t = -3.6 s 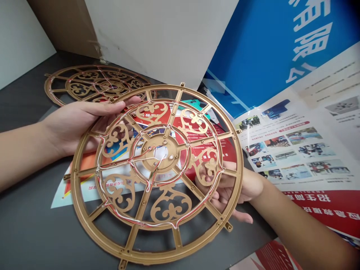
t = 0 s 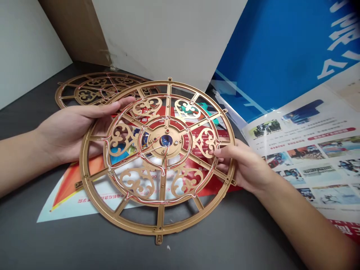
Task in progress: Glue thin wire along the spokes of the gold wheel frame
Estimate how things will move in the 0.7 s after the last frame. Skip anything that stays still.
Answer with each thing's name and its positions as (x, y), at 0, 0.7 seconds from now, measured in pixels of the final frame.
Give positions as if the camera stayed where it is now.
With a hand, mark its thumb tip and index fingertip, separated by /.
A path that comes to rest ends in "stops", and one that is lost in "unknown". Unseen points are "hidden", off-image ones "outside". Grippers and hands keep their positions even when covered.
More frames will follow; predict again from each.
right hand: (210, 154)/(221, 155) (204, 167)/(202, 158)

